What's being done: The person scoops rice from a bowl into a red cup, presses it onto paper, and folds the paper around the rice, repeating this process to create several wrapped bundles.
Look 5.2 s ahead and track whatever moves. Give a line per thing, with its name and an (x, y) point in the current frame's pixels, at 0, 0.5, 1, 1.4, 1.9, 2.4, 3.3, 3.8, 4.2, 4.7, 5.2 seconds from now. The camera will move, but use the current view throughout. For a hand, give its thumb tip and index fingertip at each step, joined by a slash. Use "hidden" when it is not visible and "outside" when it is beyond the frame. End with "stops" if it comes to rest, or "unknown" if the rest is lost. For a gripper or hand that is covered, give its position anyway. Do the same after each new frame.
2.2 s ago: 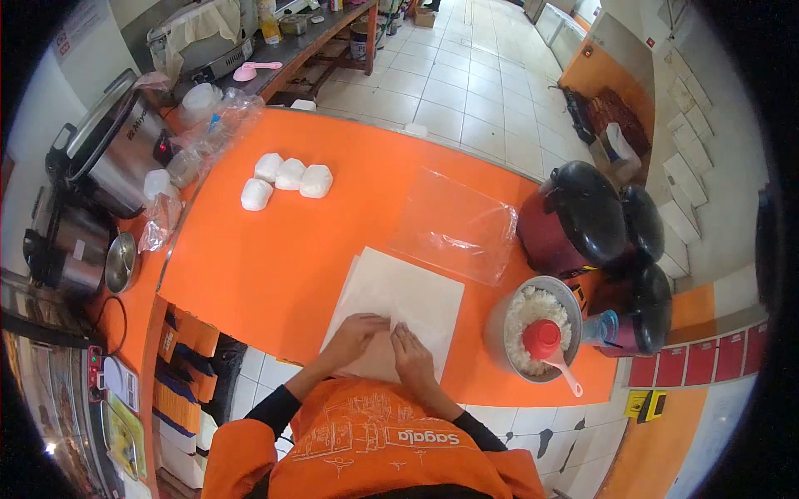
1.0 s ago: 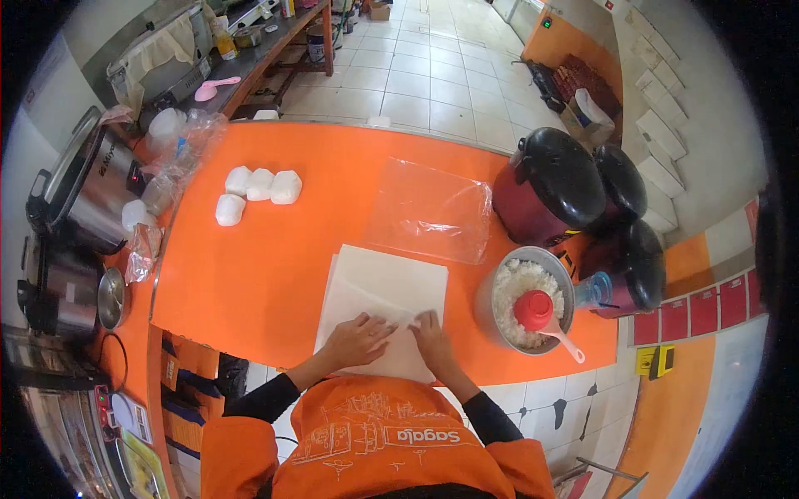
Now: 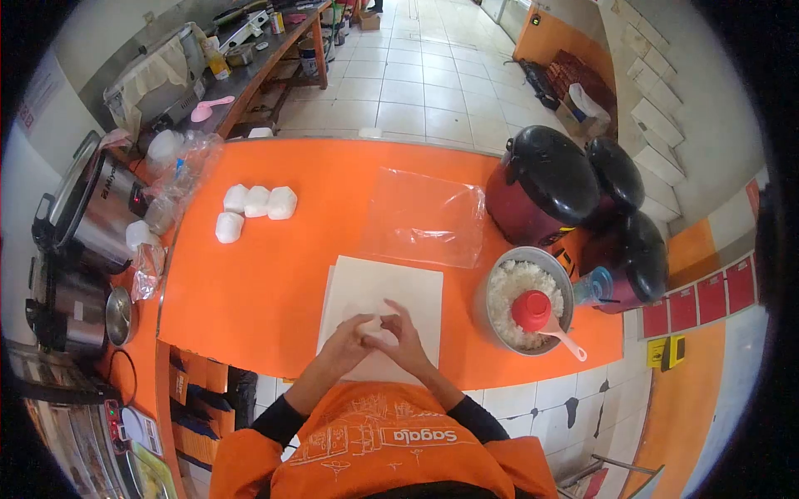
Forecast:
red plastic cup: (532, 311) (532, 311) (532, 311) (532, 311) (532, 311) (532, 311) (532, 311) (537, 314) (500, 265) stops
pink rice paddle: (561, 336) (561, 336) (561, 336) (561, 336) (561, 336) (561, 336) (561, 336) (565, 324) (554, 294) (533, 308) (536, 269)
white paper-wrapped rice bundle: (373, 328) (381, 340) (381, 329) (371, 336) (367, 325) (289, 313) (253, 228) stops
left hand: (361, 321)/(372, 314) (382, 345)/(384, 331) (390, 343)/(388, 321) (384, 349)/(351, 326) (357, 315)/(376, 315) (280, 305)/(255, 288) (327, 226)/(295, 206) (532, 329)/(553, 302) (508, 281)/(485, 248) (500, 287)/(476, 259) (505, 289)/(482, 261)
right hand: (375, 332)/(379, 310) (393, 354)/(391, 339) (404, 338)/(406, 329) (392, 354)/(386, 350) (379, 336)/(375, 321) (374, 350)/(377, 312) (506, 357)/(505, 344) (568, 339)/(577, 336) (563, 296)/(566, 287) (544, 338)/(542, 334) (550, 278)/(550, 276)

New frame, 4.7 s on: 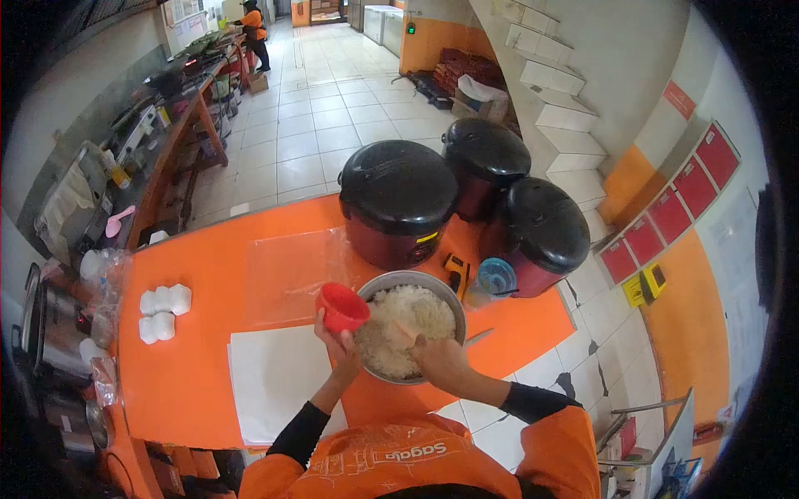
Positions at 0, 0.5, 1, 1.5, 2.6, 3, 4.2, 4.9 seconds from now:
red plastic cup: (342, 308) (342, 311) (361, 315) (387, 347) (379, 334) (383, 332) (386, 327) (373, 331)
pink rice paddle: (406, 334) (404, 291) (413, 339) (443, 337) (456, 327) (413, 347) (416, 338) (415, 335)
left hand: (346, 329)/(316, 309) (345, 332)/(320, 310) (364, 331)/(346, 298) (389, 367)/(403, 335) (390, 362)/(383, 315) (392, 359)/(393, 316) (395, 348)/(385, 313) (392, 345)/(357, 320)
right hand: (428, 362)/(427, 357) (424, 296)/(425, 292) (445, 359)/(445, 355) (464, 340)/(469, 339) (467, 351)/(463, 341) (413, 371)/(416, 364) (420, 364)/(419, 358) (430, 367)/(426, 352)

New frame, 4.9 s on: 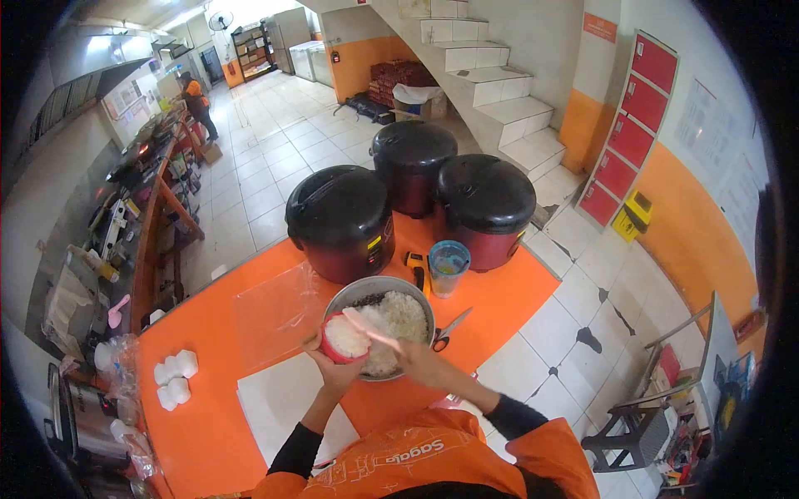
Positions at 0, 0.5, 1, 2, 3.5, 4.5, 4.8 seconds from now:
red plastic cup: (345, 339) (348, 333) (321, 336) (289, 417) (381, 320) stops
pink rice paddle: (370, 328) (382, 318) (389, 323) (388, 347) stops
white paper-wrapped rice bundle: hidden hidden hidden (270, 416) (282, 418) (288, 413) (276, 414)
left hand: (365, 347)/(321, 330) (368, 348)/(330, 321) (339, 352)/(293, 329) unknown
right hand: (402, 356)/(395, 343) (405, 352)/(400, 346) (388, 340)/(399, 326) (283, 435)/(257, 420) (326, 422)/(318, 412) (333, 407)/(337, 400) (289, 379)/(280, 370)

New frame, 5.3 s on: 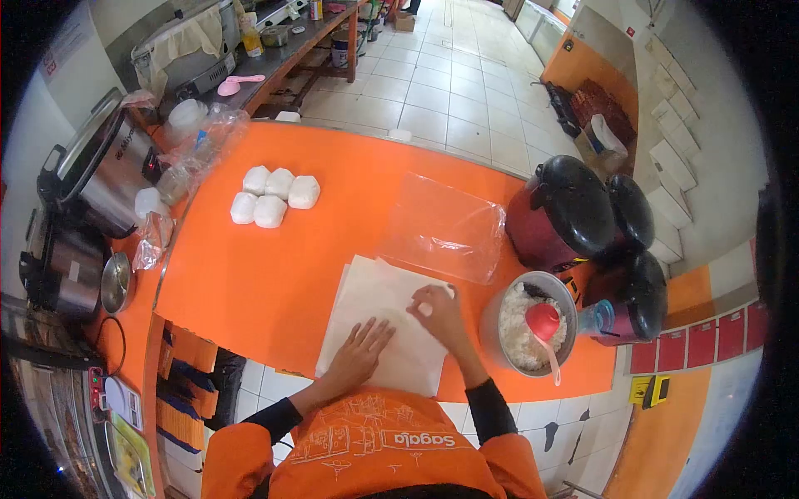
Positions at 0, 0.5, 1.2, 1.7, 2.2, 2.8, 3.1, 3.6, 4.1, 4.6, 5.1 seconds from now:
white paper-wrapped rice bundle: (390, 324) (389, 321) (396, 333) (404, 328) (398, 320) (379, 331) (390, 343) (382, 331) (387, 333) (344, 314) (287, 298)
left hand: (373, 354)/(390, 329) (366, 294)/(375, 285) (376, 348)/(399, 337) (406, 340)/(407, 315) (402, 343)/(402, 310) (366, 355)/(353, 336) (394, 352)/(398, 341) (398, 338)/(384, 305) (397, 318)/(386, 318) (335, 306)/(344, 302) (294, 302)/(278, 279)
right hand: (415, 308)/(416, 298) (396, 366)/(394, 336) (407, 364)/(410, 347) (420, 337)/(428, 323) (407, 348)/(406, 339) (399, 329)/(396, 319) (392, 371)/(395, 356) (396, 356)/(400, 348) (396, 349)/(393, 349) (369, 344)/(384, 311) (387, 358)/(388, 331)

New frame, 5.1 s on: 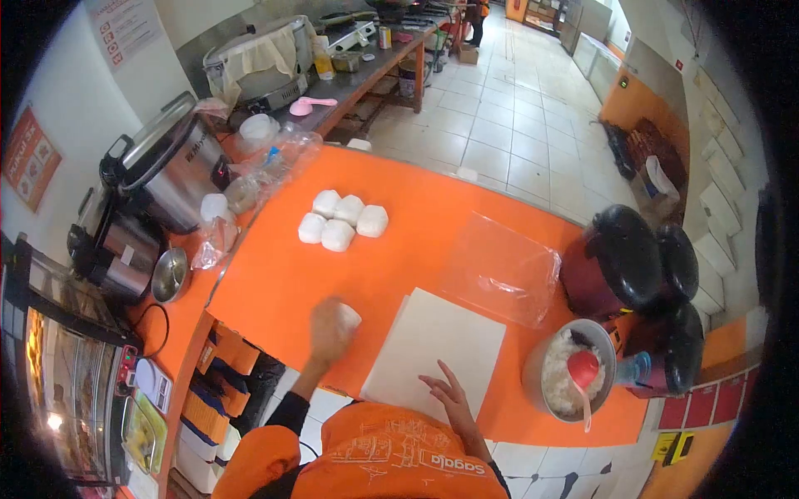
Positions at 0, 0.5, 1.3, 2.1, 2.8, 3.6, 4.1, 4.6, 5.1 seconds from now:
red plastic cup: (582, 367) (582, 367) (586, 370) (549, 331) (547, 326) (572, 362) (562, 377) (548, 385) (559, 359)
pink rice paddle: (584, 400) (584, 400) (588, 394) (567, 382) (567, 382) (601, 366) (576, 385) (556, 396) (572, 379)
white paper-wrapped rice bundle: (346, 319) (369, 241) stops
left hand: (351, 324)/(339, 300) (382, 245)/(357, 219) (586, 380)/(602, 375) (572, 353)/(544, 324) (572, 350)/(546, 320) (581, 392)/(588, 351) (567, 400)/(594, 365) (550, 401)/(575, 373) (569, 384)/(595, 346)
right hand: (433, 388)/(438, 363) (478, 436)/(457, 419) (596, 416)/(599, 407) (587, 379)/(589, 377) (582, 381)/(582, 376) (627, 388)/(629, 388) (603, 391)/(608, 393) (578, 397)/(580, 401) (581, 428)/(592, 414)

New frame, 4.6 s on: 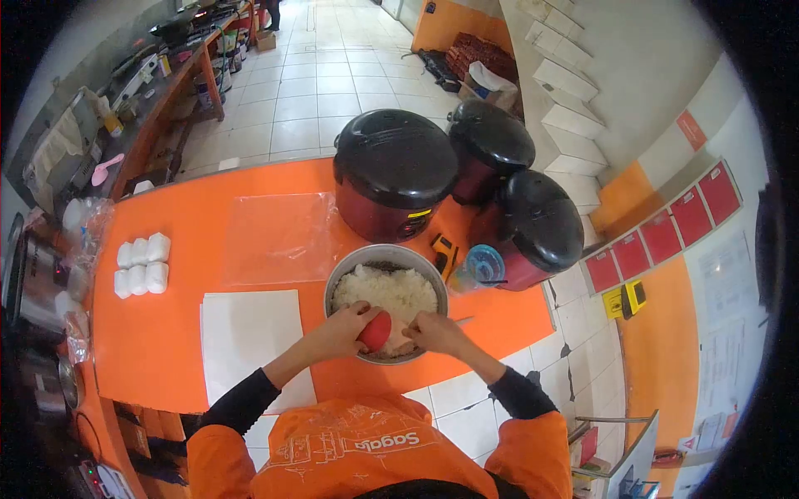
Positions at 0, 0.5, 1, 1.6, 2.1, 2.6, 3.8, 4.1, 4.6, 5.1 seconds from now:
red plastic cup: (373, 329) (368, 302) (365, 302) (362, 286) (364, 281) (345, 287) (353, 286) (344, 299) (306, 355) (235, 359)
pink rice paddle: (399, 334) (412, 321) (400, 322) (393, 309) (397, 304) (380, 320) (417, 301) (406, 311) (363, 347) (363, 347)
left hand: (366, 350)/(381, 308) (373, 324)/(370, 274) (367, 330)/(369, 279) (359, 307)/(366, 269) (358, 301)/(366, 265) (370, 304)/(336, 274) (370, 308)/(339, 265) (359, 324)/(333, 276) (323, 385)/(273, 337) (239, 394)/(213, 359)
right hand: (404, 331)/(416, 332) (410, 369)/(416, 349) (398, 348)/(400, 339) (389, 344)/(382, 339) (388, 335)/(381, 328) (382, 357)/(388, 334) (415, 329)/(409, 317) (411, 335)/(422, 325) (333, 342)/(301, 341) (239, 377)/(226, 347)

